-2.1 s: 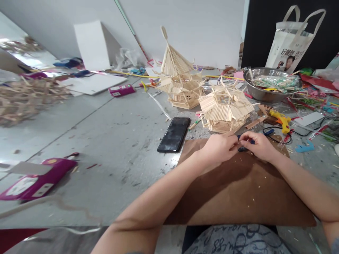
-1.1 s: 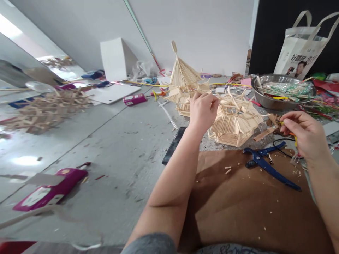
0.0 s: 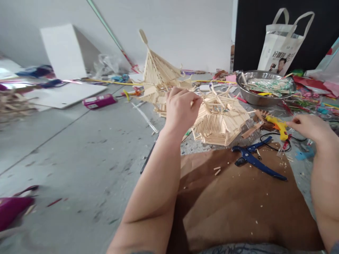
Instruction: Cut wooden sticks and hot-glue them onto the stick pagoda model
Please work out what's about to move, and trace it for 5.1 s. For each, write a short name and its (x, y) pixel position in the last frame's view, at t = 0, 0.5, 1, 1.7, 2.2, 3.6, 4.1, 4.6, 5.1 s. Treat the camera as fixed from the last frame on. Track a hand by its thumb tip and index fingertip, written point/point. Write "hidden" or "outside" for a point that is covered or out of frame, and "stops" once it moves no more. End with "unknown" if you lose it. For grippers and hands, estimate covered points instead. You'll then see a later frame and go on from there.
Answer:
yellow hot glue gun: (278, 125) (279, 126) (297, 101) (241, 82) (235, 92) (232, 93) (231, 93) (233, 92) (236, 90)
short wooden stick piece: hidden hidden hidden (197, 94) (199, 96) (202, 96) stops
right hand: (286, 123)/(293, 128) (276, 129)/(285, 135) (294, 106)/(298, 112) (241, 99)/(242, 99) (233, 100)/(234, 99) (232, 104)/(235, 104) (231, 104)/(236, 105) (233, 102)/(238, 105) (235, 99)/(239, 102)

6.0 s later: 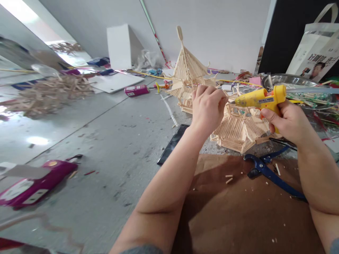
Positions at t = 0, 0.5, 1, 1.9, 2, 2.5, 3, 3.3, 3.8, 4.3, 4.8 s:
yellow hot glue gun: (262, 100) (265, 98) (262, 100) (261, 100) (261, 100) (266, 98) (268, 97) (269, 97) (269, 96) (273, 94) (299, 78)
right hand: (261, 111)/(260, 108) (262, 108)/(264, 109) (260, 111)/(261, 108) (259, 111)/(260, 112) (259, 111)/(260, 111) (263, 109)/(264, 110) (264, 108)/(265, 110) (265, 108)/(265, 109) (265, 107)/(266, 110) (268, 104)/(269, 106) (299, 86)/(290, 84)

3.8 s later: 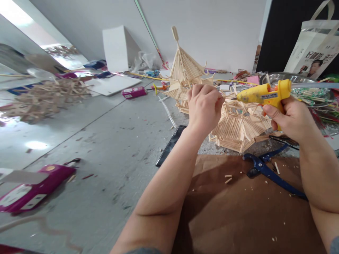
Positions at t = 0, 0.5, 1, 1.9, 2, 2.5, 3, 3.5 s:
yellow hot glue gun: (266, 95) (270, 92) (295, 75) (292, 77) (292, 77) (292, 77) (294, 76) (297, 73)
left hand: (221, 99)/(222, 104) (220, 98)/(222, 103) (219, 99)/(221, 102) (220, 99)/(221, 102) (220, 99)/(221, 102) (221, 97)/(220, 100) (226, 120)/(218, 134) (223, 156)/(219, 163)
right hand: (262, 106)/(264, 109) (265, 103)/(266, 105) (295, 84)/(286, 82) (290, 86)/(283, 88) (290, 85)/(283, 87) (290, 85)/(283, 87) (293, 81)/(284, 83) (301, 78)/(288, 82)

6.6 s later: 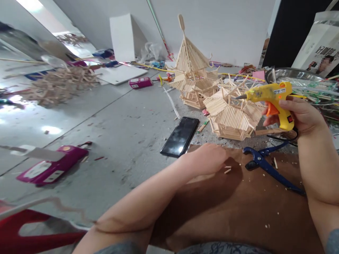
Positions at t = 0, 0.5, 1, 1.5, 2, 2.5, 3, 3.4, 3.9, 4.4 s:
yellow hot glue gun: (271, 96) (277, 90) (280, 88) (289, 81) (288, 82) (280, 88) (277, 87) (278, 86) (280, 85) (273, 89)
short wooden stick piece: (228, 167) (230, 167) (232, 168) (233, 169) (236, 166) (239, 162) (234, 156) (229, 150) (223, 142) (223, 82)
left hand: (223, 165)/(222, 164) (227, 170)/(228, 172) (230, 170)/(231, 171) (232, 170)/(231, 172) (237, 165)/(240, 169) (237, 156)/(242, 159) (238, 160)/(239, 159) (237, 160)/(238, 160) (232, 147)/(231, 151) (219, 79)/(219, 85)
right hand: (277, 101)/(266, 102) (281, 98)/(272, 97) (283, 97)/(275, 98) (287, 90)/(279, 91) (286, 92)/(278, 91) (275, 97)/(273, 101) (273, 98)/(271, 100) (273, 96)/(270, 98) (274, 96)/(271, 95) (267, 99)/(266, 100)

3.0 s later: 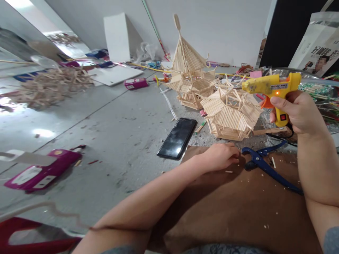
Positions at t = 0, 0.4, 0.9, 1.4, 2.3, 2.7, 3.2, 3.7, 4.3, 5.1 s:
yellow hot glue gun: (274, 87) (275, 86) (277, 85) (270, 89) (260, 93) (259, 94) (258, 95) (258, 95) (257, 94) (263, 91)
short wooden stick piece: (232, 157) (227, 151) (220, 143) (220, 83) (224, 88) stops
left hand: (237, 161)/(238, 160) (235, 161)/(236, 161) (230, 148)/(229, 152) (216, 80)/(216, 86) (222, 86)/(216, 95) (222, 92)/(217, 98) (221, 86)/(216, 94) (222, 90)/(217, 96) (221, 87)/(219, 92) (221, 89)/(222, 94)
right hand: (270, 99)/(269, 100) (270, 97)/(268, 98) (271, 96)/(268, 96) (264, 99)/(263, 100) (256, 101)/(257, 106) (253, 102)/(258, 107) (252, 103)/(256, 111) (252, 103)/(257, 109) (252, 102)/(256, 110) (257, 100)/(260, 107)

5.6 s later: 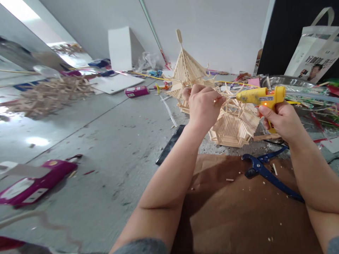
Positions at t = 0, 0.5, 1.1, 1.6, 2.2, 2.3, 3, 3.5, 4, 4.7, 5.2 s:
yellow hot glue gun: (263, 99) (263, 98) (256, 101) (257, 101) (258, 100) (258, 100) (266, 97) (281, 90) (272, 98) (268, 100) (275, 98)
left hand: (222, 98)/(223, 103) (222, 98)/(223, 104) (222, 98)/(222, 103) (221, 98)/(223, 102) (223, 95)/(222, 101) (220, 94)/(219, 101) (210, 97)/(210, 102) (228, 140)/(215, 153) (223, 156)/(226, 148) (211, 140)/(213, 135) (209, 92)/(209, 95)
right hand: (257, 106)/(260, 112) (257, 106)/(260, 111) (252, 109)/(256, 114) (252, 109)/(255, 115) (252, 109)/(255, 112) (252, 109)/(256, 113) (262, 104)/(261, 108) (287, 88)/(275, 92) (279, 91)/(268, 100) (274, 98)/(263, 104) (283, 98)/(275, 98)

